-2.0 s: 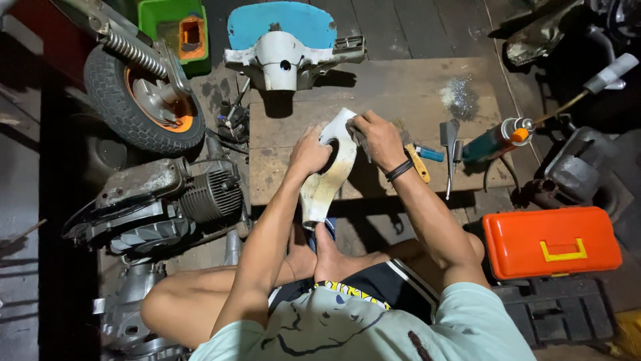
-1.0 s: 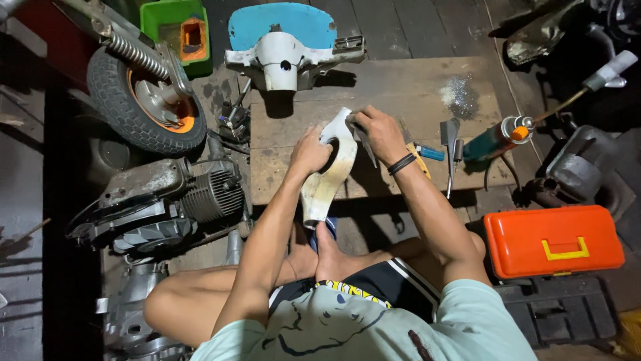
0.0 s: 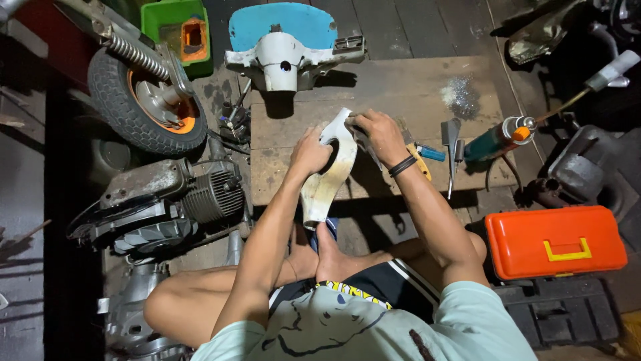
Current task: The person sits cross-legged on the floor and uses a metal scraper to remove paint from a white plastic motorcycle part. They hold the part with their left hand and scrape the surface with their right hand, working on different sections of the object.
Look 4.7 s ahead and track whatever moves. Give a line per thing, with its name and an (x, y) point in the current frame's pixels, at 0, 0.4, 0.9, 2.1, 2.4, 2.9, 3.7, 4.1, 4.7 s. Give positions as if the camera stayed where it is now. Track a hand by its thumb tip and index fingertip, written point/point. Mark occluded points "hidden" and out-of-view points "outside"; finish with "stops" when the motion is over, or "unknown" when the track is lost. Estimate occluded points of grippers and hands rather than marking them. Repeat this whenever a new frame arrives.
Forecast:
thin dark scraper: (363, 140) (361, 139) (359, 136) (375, 110) (371, 107) (361, 104) (363, 121) (368, 112) (403, 117)
right hand: (349, 135)/(355, 125) (345, 129)/(352, 120) (353, 117)/(352, 119) (347, 106)/(350, 104) (345, 104)/(347, 100) (336, 102)/(339, 100) (348, 108)/(350, 105) (353, 87)/(347, 85) (395, 95)/(384, 89)

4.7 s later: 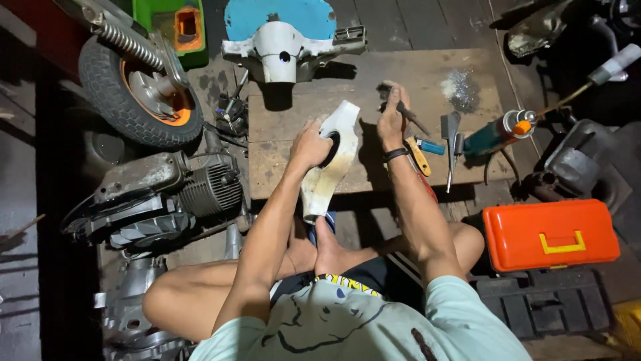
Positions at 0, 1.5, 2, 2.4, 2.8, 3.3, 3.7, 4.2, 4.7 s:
thin dark scraper: (405, 110) (370, 129) (371, 130) (364, 126) (364, 128) (362, 124) (358, 132) (359, 133) (353, 132)
right hand: (397, 88)/(386, 82) (350, 127)/(352, 119) (360, 130)/(359, 122) (362, 123)/(358, 115) (359, 121)/(358, 115) (362, 118)/(360, 110) (359, 119)/(352, 111) (358, 123)/(352, 115) (357, 117)/(353, 110)

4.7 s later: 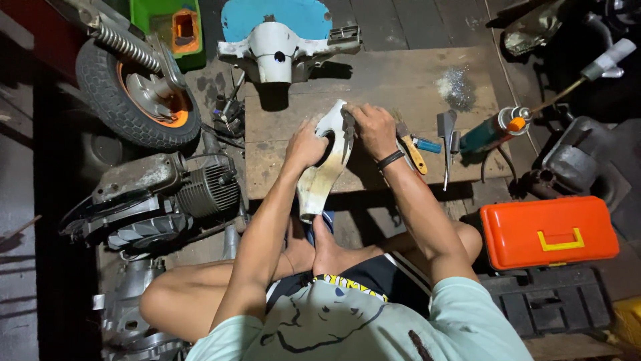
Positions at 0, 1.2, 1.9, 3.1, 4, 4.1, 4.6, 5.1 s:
white plastic motorcycle cover: (332, 161) (333, 161) (333, 161) (331, 161) (316, 156) (320, 155) (333, 159) (336, 165)
thin dark scraper: (348, 130) (352, 121) (349, 121) (359, 114) (399, 130) (393, 130) (406, 115) (393, 102)
left hand: (325, 141)/(323, 117) (324, 142)/(323, 116) (325, 141)/(323, 116) (325, 140)/(321, 116) (313, 125)/(320, 109) (317, 131)/(318, 110) (324, 136)/(324, 112) (325, 139)/(320, 117)
right hand: (352, 115)/(348, 109) (355, 117)/(356, 112) (355, 110)/(354, 110) (355, 108)/(357, 102) (380, 118)/(382, 105) (373, 122)/(376, 108) (379, 116)/(378, 124) (397, 103)/(407, 91)

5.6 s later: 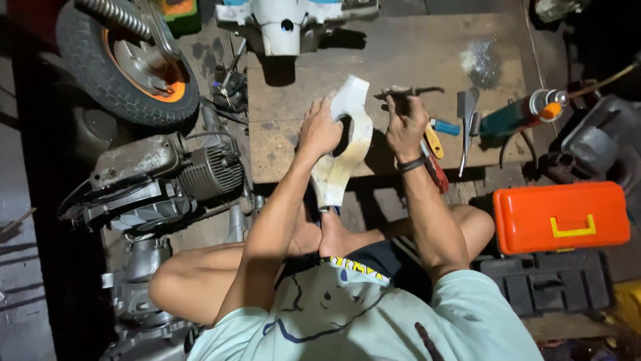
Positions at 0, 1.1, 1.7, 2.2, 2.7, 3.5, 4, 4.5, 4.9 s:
thin dark scraper: (406, 94) (373, 115) (372, 104) (368, 103) (358, 103) (351, 107) stops
right hand: (389, 94)/(397, 96) (365, 109)/(361, 98) (373, 97)/(375, 92) (371, 103)/(366, 89) (368, 104)/(363, 94) (362, 103)/(354, 98) (358, 107)/(357, 102) (361, 100)/(355, 97) (355, 105)/(352, 103)

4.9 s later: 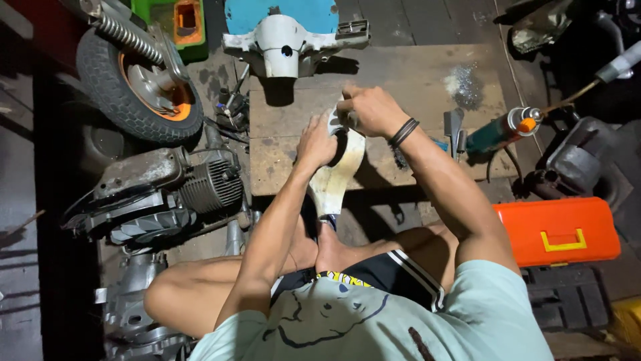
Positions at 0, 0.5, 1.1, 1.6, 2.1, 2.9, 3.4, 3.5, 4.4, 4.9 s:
thin dark scraper: (343, 118) (344, 115) (342, 116) (344, 114) (372, 96) (362, 105) (361, 112) (362, 112) (354, 115) (356, 112)
right hand: (347, 120)/(344, 117) (352, 119)/(348, 114) (342, 116)/(341, 113) (351, 112)/(344, 105) (354, 100)/(358, 97) (362, 115)/(363, 105) (359, 117)/(359, 106) (358, 118)/(360, 108) (358, 121)/(355, 107) (359, 112)/(357, 101)

